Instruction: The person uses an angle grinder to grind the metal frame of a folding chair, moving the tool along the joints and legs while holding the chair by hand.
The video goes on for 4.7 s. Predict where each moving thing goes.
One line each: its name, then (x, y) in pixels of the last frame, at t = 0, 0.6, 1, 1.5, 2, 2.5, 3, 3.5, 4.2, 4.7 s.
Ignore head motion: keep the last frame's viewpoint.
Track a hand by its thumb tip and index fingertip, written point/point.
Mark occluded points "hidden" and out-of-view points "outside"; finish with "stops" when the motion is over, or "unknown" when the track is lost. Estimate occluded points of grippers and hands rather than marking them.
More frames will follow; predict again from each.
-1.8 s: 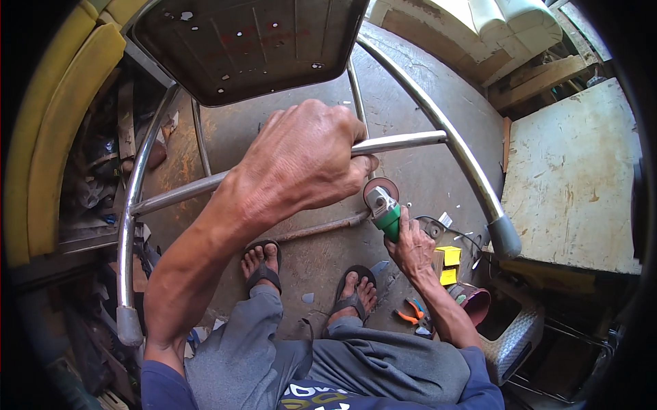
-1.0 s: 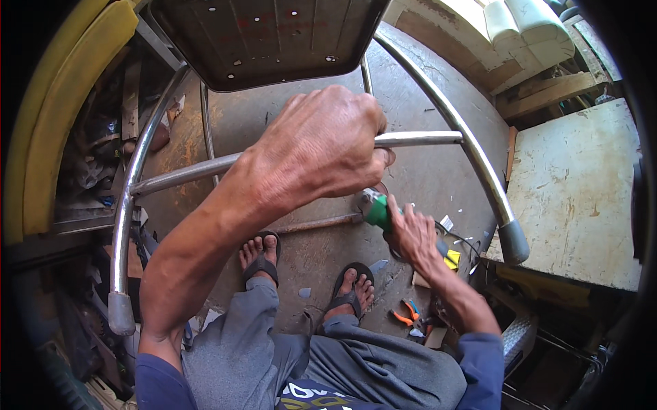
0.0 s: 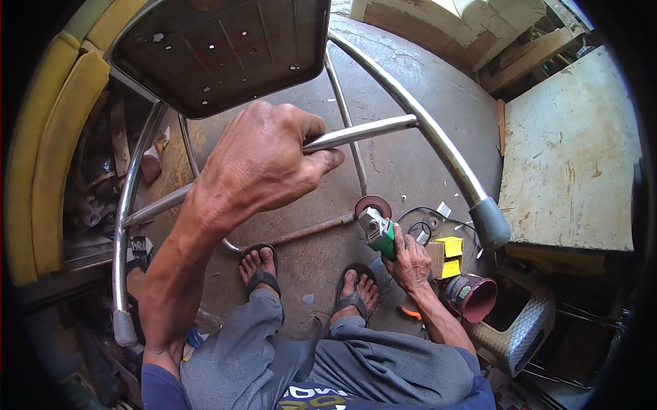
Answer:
metal chair with chrome tube frame: (262, 90) (258, 89) (256, 86) (255, 86) (255, 88) (267, 83) (260, 79) (255, 82) stops
green angle grinder: (385, 241) (388, 247) (391, 240) (391, 218) (377, 197) (384, 256) (378, 254) (385, 238) (358, 199) (346, 174)
right hand: (387, 257)/(396, 225) (390, 261)/(398, 232) (393, 255)/(402, 224) (400, 234)/(402, 201) (392, 207)/(384, 177) (375, 264)/(384, 256) (371, 259)/(377, 252) (374, 253)/(397, 232) (352, 219)/(379, 185) (357, 181)/(364, 159)

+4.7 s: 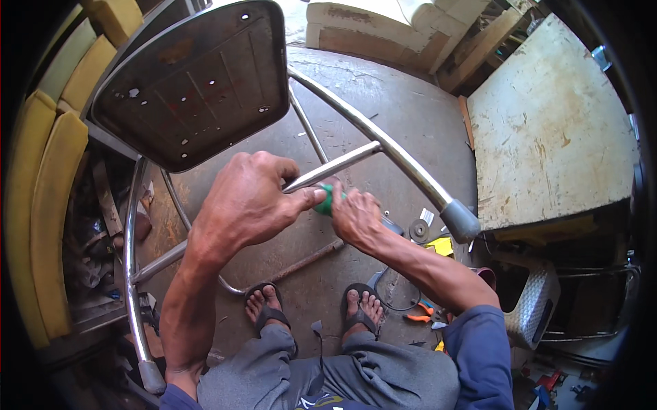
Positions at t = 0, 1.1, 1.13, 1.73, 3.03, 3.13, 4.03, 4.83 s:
metal chair with chrome tube frame: (230, 135) (242, 135) (239, 135) (236, 140) (230, 141) (234, 139) (251, 133) (274, 120)
green angle grinder: (330, 202) (363, 244) (362, 245) (337, 266) (306, 273) (307, 268) (342, 275) (357, 254)
left hand: (316, 196)/(286, 196) (368, 153)/(337, 152) (366, 153)/(336, 152) (378, 140)/(349, 144) (385, 132)/(355, 154) (387, 133)/(357, 153) (371, 132)/(343, 145) (288, 97)/(267, 135)
right hand: (341, 207)/(343, 184) (364, 266)/(377, 229) (361, 268)/(374, 230) (342, 289)/(351, 251) (312, 281)/(300, 249) (312, 276)/(300, 246) (349, 292)/(356, 259) (348, 272)/(370, 246)

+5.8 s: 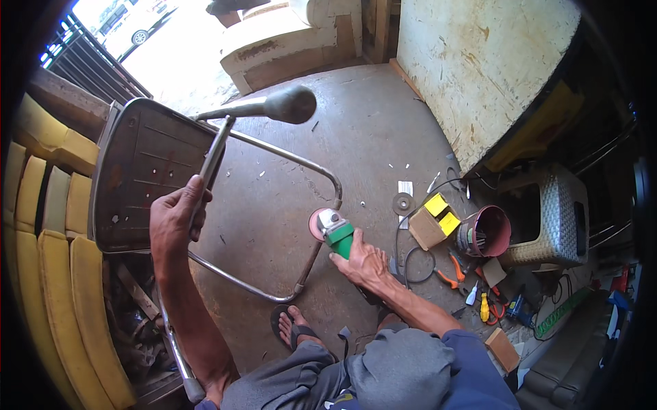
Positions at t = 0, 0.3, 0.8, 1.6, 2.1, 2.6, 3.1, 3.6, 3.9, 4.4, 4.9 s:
metal chair with chrome tube frame: (203, 174) (211, 168) (219, 178) (174, 228) (186, 204) (191, 215) (199, 220) stops
green angle grinder: (342, 240) (330, 243) (339, 266) (356, 248) (368, 220) (358, 204) (361, 191) (369, 193) (364, 213) (362, 201) (361, 185)
left hand: (196, 177)/(206, 204) (213, 171)/(220, 198) (202, 178)/(208, 203) (150, 295)/(176, 311) (186, 240)/(206, 252) (214, 265)/(235, 287) (218, 277)/(238, 297) (214, 287)/(234, 308) stops
right hand: (334, 258)/(356, 238) (324, 255)/(349, 234) (335, 279)/(354, 257) (347, 255)/(365, 239) (361, 225)/(373, 212) (351, 209)/(366, 199) (354, 195)/(364, 188) (363, 194)/(369, 187) (354, 211)/(367, 209) (350, 203)/(370, 196) (354, 190)/(368, 181)

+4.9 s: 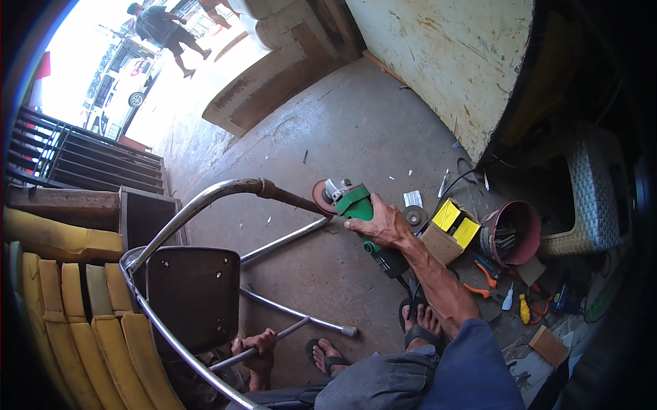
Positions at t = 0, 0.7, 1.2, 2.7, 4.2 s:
green angle grinder: (359, 213) (353, 205) (364, 228) (327, 223) (342, 206)
left hand: (235, 341)/(258, 354) (234, 341)/(258, 354) (234, 342)/(259, 355) (245, 341)/(269, 355) (248, 341)/(272, 356)
right hand: (349, 224)/(368, 203) (342, 216)/(355, 195) (350, 237)/(371, 221) (312, 229)/(336, 211) (328, 215)/(354, 199)

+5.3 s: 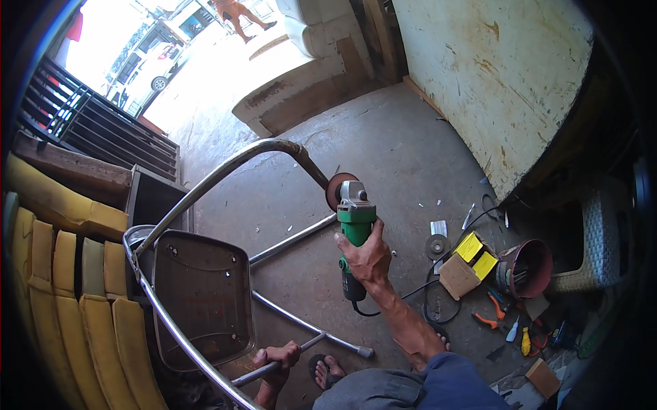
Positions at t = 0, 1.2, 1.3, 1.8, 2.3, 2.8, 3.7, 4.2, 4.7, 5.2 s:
metal chair with chrome tube frame: (226, 288) (222, 289) (223, 289) (222, 291) (222, 289) (220, 290) (214, 289) (210, 290) stops
green angle grinder: (356, 229) (365, 234) (368, 230) (379, 220) (373, 199) (372, 217) (374, 189) (370, 164) (361, 152) (350, 148)
left hand: (259, 351)/(281, 366) (261, 351)/(281, 365) (261, 352)/(281, 367) (258, 355)/(279, 370) (256, 356)/(277, 371) (256, 357)/(278, 372) (282, 351)/(302, 366) (403, 357)/(404, 376) (404, 354)/(405, 374) (330, 333)/(346, 355)
right hand: (339, 237)/(371, 220) (352, 245)/(380, 229) (356, 244)/(383, 225) (365, 235)/(390, 212) (355, 213)/(381, 185) (354, 229)/(381, 205) (355, 214)/(394, 170) (354, 192)/(390, 150) (337, 183)/(377, 142) (331, 182)/(370, 133)

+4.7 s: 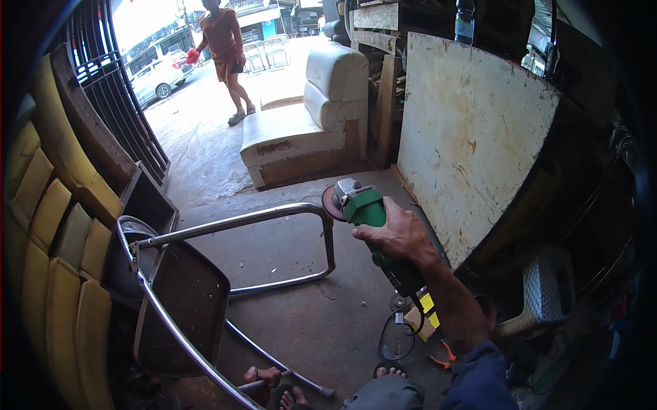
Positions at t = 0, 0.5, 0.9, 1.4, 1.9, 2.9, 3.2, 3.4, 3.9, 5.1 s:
green angle grinder: (371, 216) (365, 212) (338, 220) (341, 229) (355, 227) (324, 231) (258, 253) (323, 241) (330, 252) (302, 237)
left hand: (381, 368)/(380, 390) (315, 354)/(326, 375) (259, 367)/(272, 379) (258, 368)/(271, 384) (263, 363)/(274, 375) (272, 364)/(282, 377) (268, 364)/(273, 377) (269, 364)/(277, 383) (265, 365)/(278, 385) (272, 362)/(282, 381)
right hand: (356, 233)/(379, 212) (352, 231)/(376, 205) (328, 243)/(354, 204) (331, 252)/(362, 211) (338, 247)/(372, 213) (308, 254)/(337, 216) (264, 271)/(276, 231) (309, 259)/(336, 224) (315, 264)/(344, 234) (295, 258)/(321, 214)

